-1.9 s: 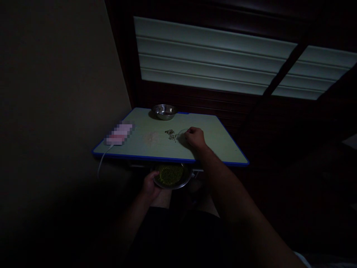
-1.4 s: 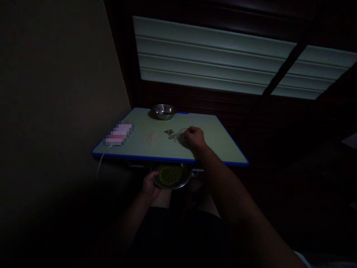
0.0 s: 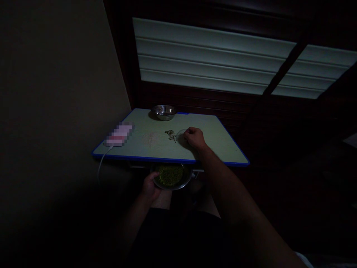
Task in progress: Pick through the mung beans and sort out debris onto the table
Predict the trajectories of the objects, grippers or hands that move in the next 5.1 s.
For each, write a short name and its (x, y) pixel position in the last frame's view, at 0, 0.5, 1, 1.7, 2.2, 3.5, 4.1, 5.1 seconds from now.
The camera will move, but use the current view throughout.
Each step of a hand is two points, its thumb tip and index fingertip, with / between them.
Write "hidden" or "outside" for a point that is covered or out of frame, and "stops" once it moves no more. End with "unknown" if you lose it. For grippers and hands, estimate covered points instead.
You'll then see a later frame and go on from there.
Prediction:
clear plastic scraper: (181, 135) (181, 135) (180, 135) (180, 135) (180, 136) (180, 136) (175, 140) (169, 152)
right hand: (185, 135)/(185, 136) (185, 136)/(185, 137) (185, 136)/(184, 137) (185, 135)/(185, 137) (184, 136)/(184, 137) (183, 136)/(183, 139) (178, 141)/(179, 140) (175, 153)/(177, 153)

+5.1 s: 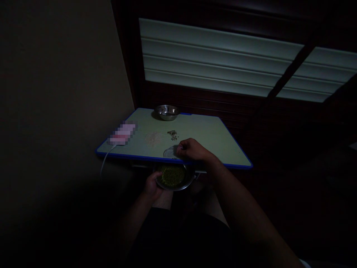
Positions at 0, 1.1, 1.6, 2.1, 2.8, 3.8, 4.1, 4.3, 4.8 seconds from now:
clear plastic scraper: (171, 152) (178, 135) (184, 130) (182, 133) (180, 135) stops
right hand: (178, 153)/(179, 154) (181, 140)/(184, 140) (189, 134)/(186, 132) (186, 135)/(185, 135) (184, 136)/(184, 137) stops

